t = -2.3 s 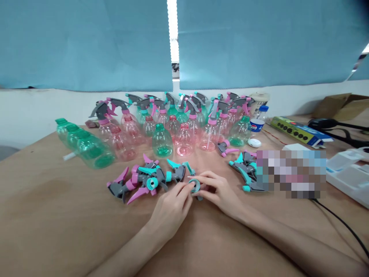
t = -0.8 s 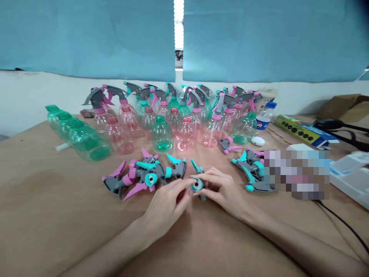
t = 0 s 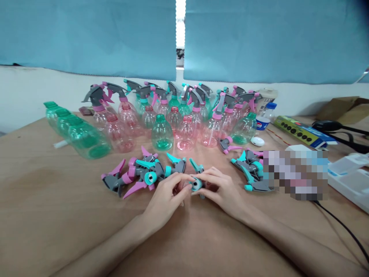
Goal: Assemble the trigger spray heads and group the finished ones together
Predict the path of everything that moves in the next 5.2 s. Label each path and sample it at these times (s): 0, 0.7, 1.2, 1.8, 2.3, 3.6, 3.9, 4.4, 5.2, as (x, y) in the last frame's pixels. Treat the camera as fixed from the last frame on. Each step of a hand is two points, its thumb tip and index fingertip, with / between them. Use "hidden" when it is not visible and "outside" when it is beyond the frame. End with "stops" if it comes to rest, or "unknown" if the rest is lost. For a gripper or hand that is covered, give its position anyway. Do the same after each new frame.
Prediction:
teal and grey trigger spray head: (197, 183) (197, 186) (195, 187) (198, 181) (197, 182) (194, 191) (194, 190) stops
small white gasket: (196, 184) hidden hidden (184, 176) (183, 176) (193, 190) (193, 192) stops
left hand: (190, 185)/(195, 185) (189, 188)/(190, 192) (187, 187)/(188, 192) (180, 176)/(183, 174) (183, 175)/(186, 182) (191, 187)/(192, 186) (186, 184)/(191, 189) (188, 192)/(191, 191) (190, 195)/(190, 196)
right hand: (197, 190)/(189, 178) (193, 198)/(188, 188) (192, 198)/(189, 190) (196, 191)/(193, 178) (194, 194)/(192, 181) (191, 202)/(188, 191) (191, 205)/(188, 188) (193, 201)/(189, 187) (194, 202)/(190, 188)

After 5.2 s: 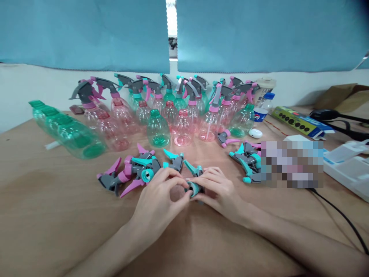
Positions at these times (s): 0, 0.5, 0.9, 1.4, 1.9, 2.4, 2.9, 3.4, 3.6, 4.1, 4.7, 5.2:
teal and grey trigger spray head: (194, 186) (195, 185) (195, 187) (195, 186) (195, 183) (194, 183) (195, 181) (188, 180) (166, 168) (142, 164) (147, 159) (153, 154)
small white gasket: (191, 189) (193, 188) (193, 187) (193, 187) (194, 185) (193, 184) (193, 184) (187, 183) (165, 169) hidden hidden hidden
left hand: (188, 190)/(188, 191) (187, 189)/(192, 187) (187, 192)/(195, 197) (184, 188)/(194, 187) (182, 189)/(193, 190) (184, 192)/(198, 193) (184, 185)/(191, 186) (192, 188)/(190, 174) (169, 174)/(171, 160) (132, 167)/(151, 160) (183, 151)/(192, 149) (236, 137)/(235, 130)
right hand: (192, 198)/(188, 184) (194, 193)/(190, 182) (194, 195)/(190, 188) (194, 194)/(188, 181) (196, 193)/(189, 178) (195, 193)/(188, 180) (195, 191)/(189, 178) (191, 200)/(188, 179) (196, 192)/(193, 172) (195, 187)/(193, 186) (193, 185)/(192, 187) (197, 174)/(194, 174)

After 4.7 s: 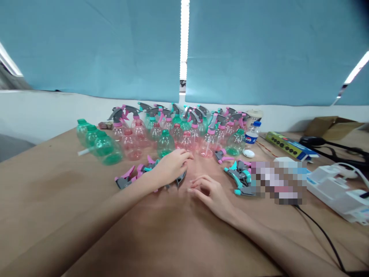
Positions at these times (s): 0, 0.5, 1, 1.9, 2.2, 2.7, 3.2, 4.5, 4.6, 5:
pink and grey trigger spray head: (221, 156) hidden hidden (190, 186) (196, 194) (195, 190) (197, 187) (194, 191) stops
small white gasket: hidden hidden hidden (191, 179) (196, 187) (196, 187) (198, 185) (196, 189) stops
left hand: (186, 162)/(193, 161) (232, 155)/(231, 149) unknown
right hand: (192, 190)/(191, 192) (196, 182)/(194, 182) (209, 168)/(208, 166) (195, 192)/(191, 175) (194, 194)/(191, 181) (197, 193)/(192, 179) (198, 189)/(192, 177) (196, 191)/(191, 182) (195, 191)/(190, 182) (195, 192)/(189, 185)

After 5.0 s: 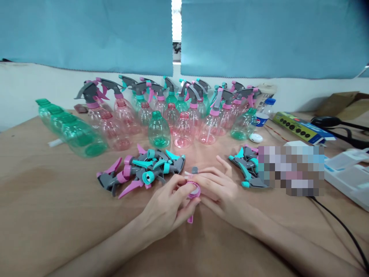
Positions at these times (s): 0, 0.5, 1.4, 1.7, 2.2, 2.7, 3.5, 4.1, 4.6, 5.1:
pink and grey trigger spray head: (193, 192) (193, 192) (196, 203) (197, 206) (198, 209) (197, 206) (196, 206) (197, 206) (198, 205) (200, 203)
small white gasket: (194, 190) (194, 190) (194, 189) (191, 191) (188, 194) (187, 193) (192, 183) (194, 188) stops
left hand: (195, 198)/(198, 190) (194, 200)/(197, 190) (198, 194)/(193, 195) (195, 197)/(190, 195) (189, 192)/(189, 195) (185, 185)/(184, 193) (186, 188)/(197, 187) (190, 201)/(198, 196) (195, 206)/(198, 194) (200, 212)/(200, 198)
right hand: (195, 192)/(187, 183) (195, 192)/(186, 183) (193, 196)/(191, 188) (191, 200)/(191, 191) (187, 207)/(187, 196) (186, 203)/(183, 192) (189, 206)/(190, 187) (190, 203)/(191, 186) (191, 199)/(191, 182) (191, 199)/(189, 187)

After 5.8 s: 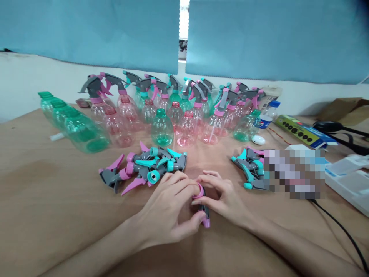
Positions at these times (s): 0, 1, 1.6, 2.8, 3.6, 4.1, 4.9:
pink and grey trigger spray head: (202, 205) (199, 208) (202, 195) (150, 175) stops
small white gasket: hidden (195, 194) (200, 181) hidden hidden hidden hidden
teal and grey trigger spray head: (257, 180) (257, 180) (257, 180) (257, 180) (247, 181) (208, 196) (194, 173)
left hand: (202, 212)/(202, 204) (196, 203)/(200, 195) (184, 182)/(191, 179) (193, 206)/(192, 215) (195, 199)/(194, 204) (197, 204)/(198, 190) (190, 187)/(195, 186)
right hand: (192, 201)/(192, 192) (195, 201)/(192, 190) (196, 190)/(198, 178) (226, 155)/(234, 152) (232, 166)/(229, 158) (203, 160)/(200, 157) (199, 170)/(198, 173)

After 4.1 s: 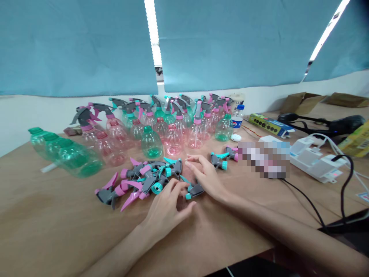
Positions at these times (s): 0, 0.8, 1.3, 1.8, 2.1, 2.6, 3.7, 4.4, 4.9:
teal and grey trigger spray head: (195, 191) (182, 174) (191, 174) (187, 182) (188, 182) (187, 190) (186, 186) stops
left hand: (191, 203)/(190, 190) (181, 188)/(186, 187) (198, 211)/(197, 197) (182, 193)/(187, 183) (183, 193)/(186, 180) (185, 196)/(190, 187) (176, 189)/(187, 185) stops
right hand: (189, 163)/(187, 162) (187, 172)/(188, 176) (189, 174)/(189, 169) (190, 181)/(184, 174) (190, 184)/(183, 174) (189, 194)/(180, 184) (190, 187)/(181, 177) stops

